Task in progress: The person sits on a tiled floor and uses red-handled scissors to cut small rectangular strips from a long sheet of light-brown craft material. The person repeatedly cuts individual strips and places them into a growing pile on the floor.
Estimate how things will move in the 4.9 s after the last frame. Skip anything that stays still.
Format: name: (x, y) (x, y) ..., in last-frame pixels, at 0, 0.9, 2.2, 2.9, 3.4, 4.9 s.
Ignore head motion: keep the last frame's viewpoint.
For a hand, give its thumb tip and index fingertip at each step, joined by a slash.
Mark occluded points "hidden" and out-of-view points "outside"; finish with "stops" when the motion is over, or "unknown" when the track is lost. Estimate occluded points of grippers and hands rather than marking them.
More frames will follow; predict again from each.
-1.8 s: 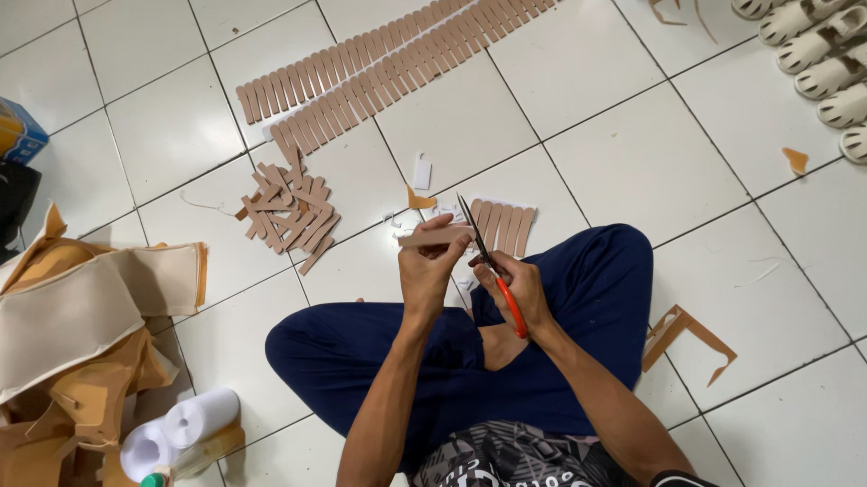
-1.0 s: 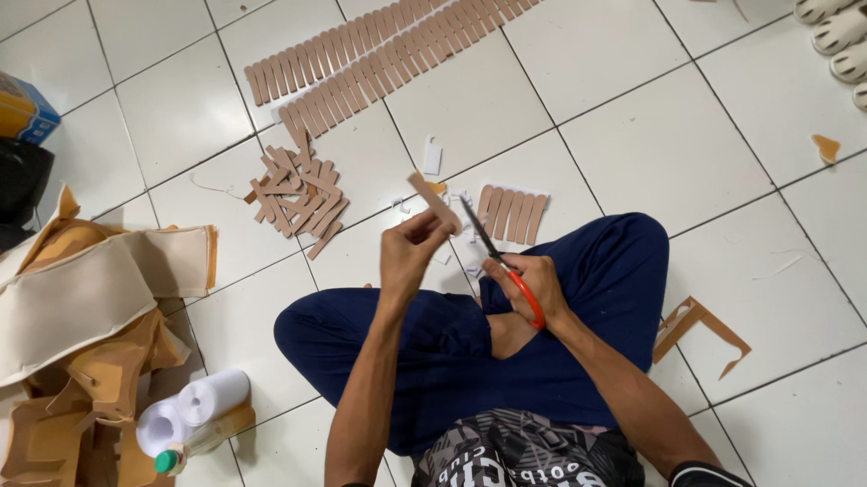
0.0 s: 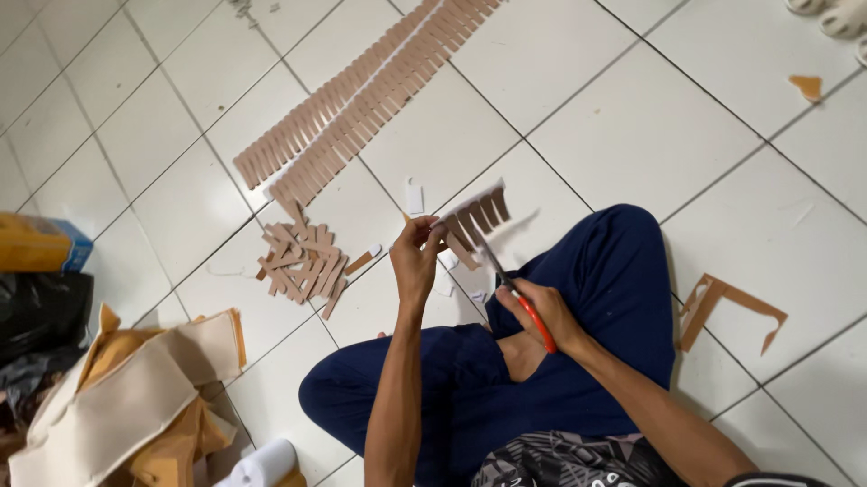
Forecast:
short fringed light-brown sheet: (474, 221) (495, 239) (514, 255) (514, 255) (514, 255) (520, 246)
light-brown strip: hidden hidden (459, 303) (440, 270) (429, 247) (359, 266)
left hand: (443, 225)/(441, 221) (446, 249)/(446, 239) (469, 274)/(466, 260) (471, 265)/(456, 247) (453, 264)/(445, 254) (478, 248)/(478, 243)
right hand: (504, 297)/(505, 295) (487, 310)/(486, 283) (495, 304)/(492, 290) (484, 291)/(488, 287) (487, 299)/(497, 299) (501, 298)/(506, 286)

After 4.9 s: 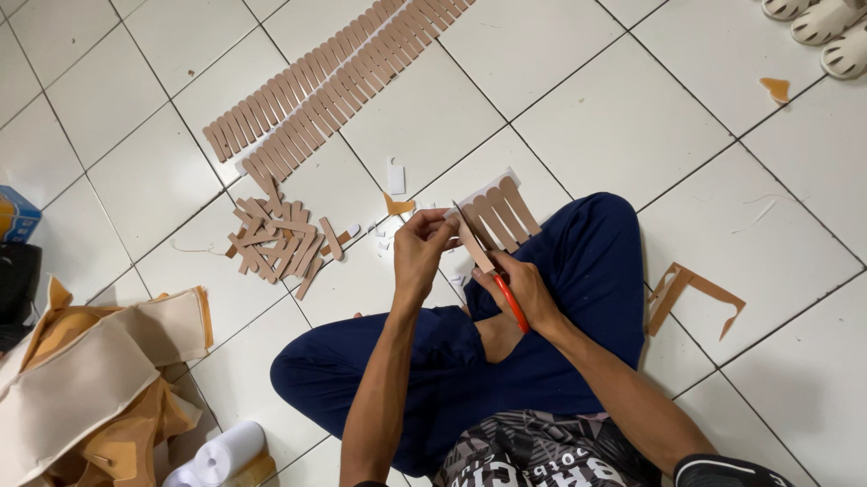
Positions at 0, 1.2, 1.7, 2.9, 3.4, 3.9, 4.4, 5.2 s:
red-handled scissors: (496, 275) (498, 260) (488, 261) (530, 260) (512, 266) (495, 266) (506, 255) (497, 263)
short fringed light-brown sheet: (496, 219) (506, 214) (506, 214) (506, 214) (480, 206) (487, 219) stops
light-brown strip: hidden (451, 252) (431, 245) (350, 237) stops
left hand: (453, 220)/(453, 216) (448, 235)/(438, 208) (457, 234)/(440, 218) (482, 196)/(476, 162) (456, 190)/(453, 183) (453, 215)/(451, 208) (459, 220)/(455, 206) (478, 248)/(455, 217)
right hand: (475, 272)/(481, 261) (479, 264)/(480, 258) (466, 259)/(469, 259) (526, 250)/(510, 266) (498, 264)/(496, 282) (473, 267)/(478, 255) (486, 255)/(490, 260) (477, 266)/(480, 257)

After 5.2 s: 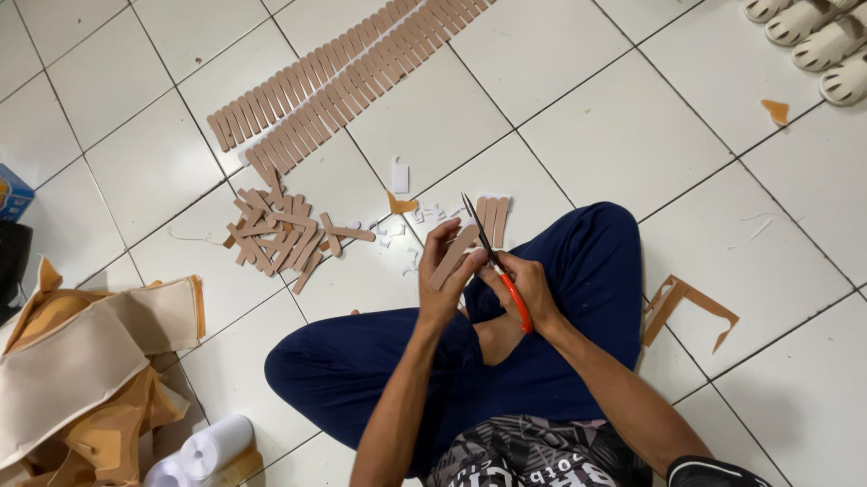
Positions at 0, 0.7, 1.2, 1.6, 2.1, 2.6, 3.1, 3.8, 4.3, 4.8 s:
red-handled scissors: (499, 266) (490, 270) (483, 278) (540, 259) (525, 267) (481, 266) (487, 257) (491, 266) (485, 258) (482, 265)
short fringed light-brown sheet: (492, 221) (492, 221) (492, 221) (492, 221) (487, 213) (454, 214) (474, 225) (496, 173) stops
light-brown strip: (454, 256) (430, 218) (421, 221) (385, 210) (345, 197) stops
light-brown strip: hidden hidden hidden hidden hidden hidden hidden (443, 266) (434, 249) (421, 218)
left hand: (481, 250)/(460, 219) (453, 234)/(441, 223) (433, 245)/(424, 228) (381, 236)/(349, 232) (484, 192)/(476, 177) (426, 203)/(426, 196) (445, 218)/(443, 208) (448, 235)/(449, 224) (458, 235)/(454, 222) (443, 232)/(433, 224)
right hand: (478, 268)/(481, 260) (471, 271)/(477, 269) (462, 278)/(477, 292) (531, 249)/(513, 264) (519, 256)/(503, 273) (468, 275)/(469, 247) (471, 259)/(472, 261) (476, 271)/(476, 261) (465, 259)/(466, 253) (466, 268)/(470, 268)

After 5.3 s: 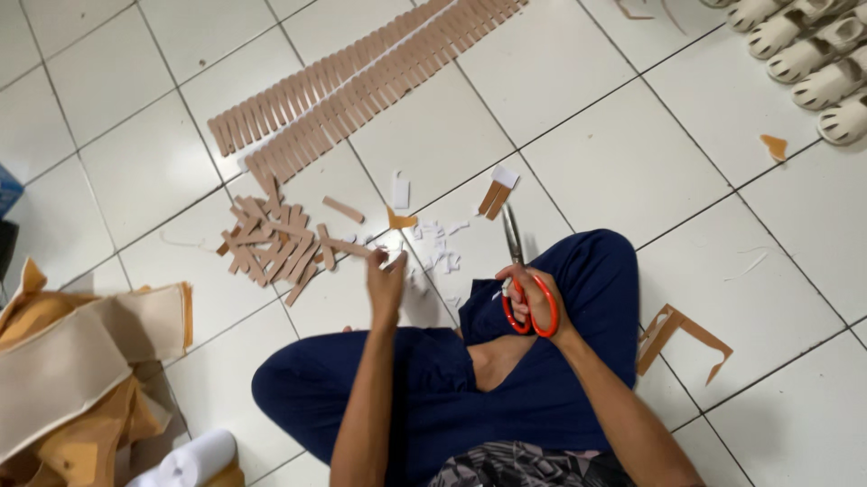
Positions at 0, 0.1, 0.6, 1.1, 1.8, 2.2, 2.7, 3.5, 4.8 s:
red-handled scissors: (522, 275) (533, 266) (521, 264) (490, 290) (501, 280) (499, 281) (491, 283) (487, 289) (520, 274)
short fringed light-brown sheet: (497, 193) (497, 193) (487, 198) (460, 234) hidden hidden hidden (479, 266) (479, 266)
light-brown strip: hidden hidden hidden hidden (467, 270) (473, 282) (445, 268) (427, 232) hidden
left hand: (402, 237)/(382, 233) (458, 214)/(436, 200) (496, 168)/(499, 169) (445, 215)/(441, 203) (461, 242)/(461, 232) (472, 252)/(465, 243) (467, 256)/(458, 237) (447, 250)/(438, 236) (318, 244)/(300, 235)
right hand: (517, 260)/(497, 277) (536, 253)/(504, 269) (525, 252)/(495, 264) (477, 293)/(476, 278) (481, 283)/(486, 280) (482, 283)/(482, 268) (472, 283)/(472, 274) (466, 291)/(476, 295) (509, 264)/(499, 278)

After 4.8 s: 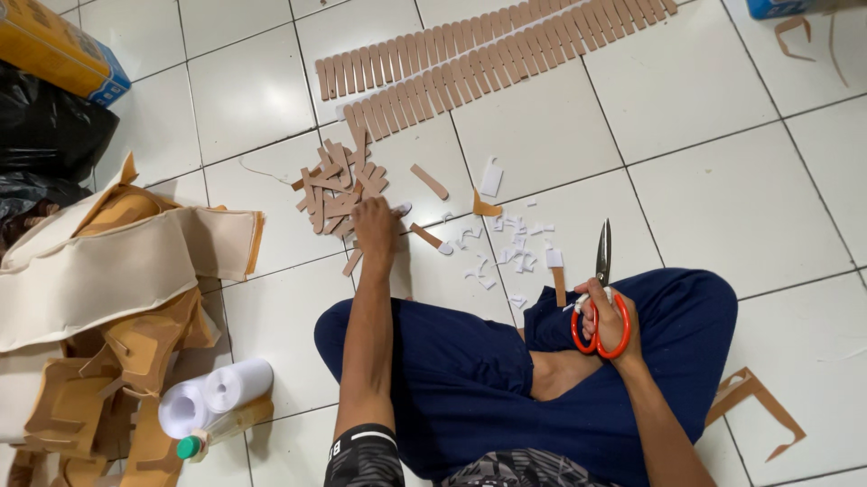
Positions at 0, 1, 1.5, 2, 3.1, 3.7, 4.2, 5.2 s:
red-handled scissors: (601, 295) (599, 290) (603, 290) (607, 291) (573, 314) (577, 309) (572, 301) (571, 300)
short fringed light-brown sheet: (558, 277) (558, 277) (558, 277) (562, 272) (556, 297) (548, 308) (526, 281) (486, 229)
left hand: (398, 210)/(383, 197) (403, 236)/(391, 202) (414, 229)/(403, 188) (566, 255)/(557, 241) (550, 266)/(545, 248) (557, 279)/(550, 262) (557, 267)/(555, 254) (494, 250)/(482, 231)
right hand: (593, 282)/(576, 293) (586, 277)/(573, 285) (591, 279)/(577, 287) (600, 280)/(580, 283) (557, 311)/(557, 322) (559, 312)/(558, 293) (555, 296)/(550, 283) (554, 297)/(551, 306)

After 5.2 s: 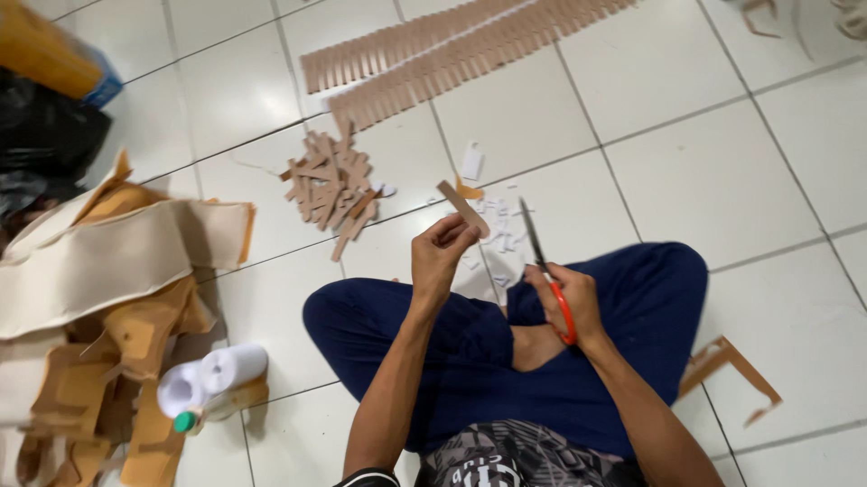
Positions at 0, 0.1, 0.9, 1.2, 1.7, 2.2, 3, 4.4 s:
red-handled scissors: (546, 275) (550, 270) (542, 238) (540, 239) (535, 241) (524, 235) (790, 102) (613, 362)
short fringed light-brown sheet: (462, 208) (404, 196) hidden hidden hidden hidden hidden hidden
long fringed light-brown sheet: (484, 57) (484, 57) (484, 57) (484, 57) (484, 57) (485, 51) (542, 97) (714, 269)
pile of light-brown strips: (331, 185) (331, 185) (327, 181) (328, 197) (338, 208) stops
left hand: (470, 228)/(460, 211) (424, 210)/(415, 200) (366, 151)/(337, 122) (356, 169)/(341, 155) (350, 119)/(329, 89) (347, 74)/(339, 81) (367, 65)/(357, 76) (536, 269)/(535, 259)
right hand: (529, 272)/(528, 282) (533, 264)/(528, 278) (523, 239)/(545, 230) (522, 241)/(545, 232) (517, 245)/(539, 237) (510, 241)/(529, 231) (796, 82)/(816, 42) (611, 356)/(599, 367)

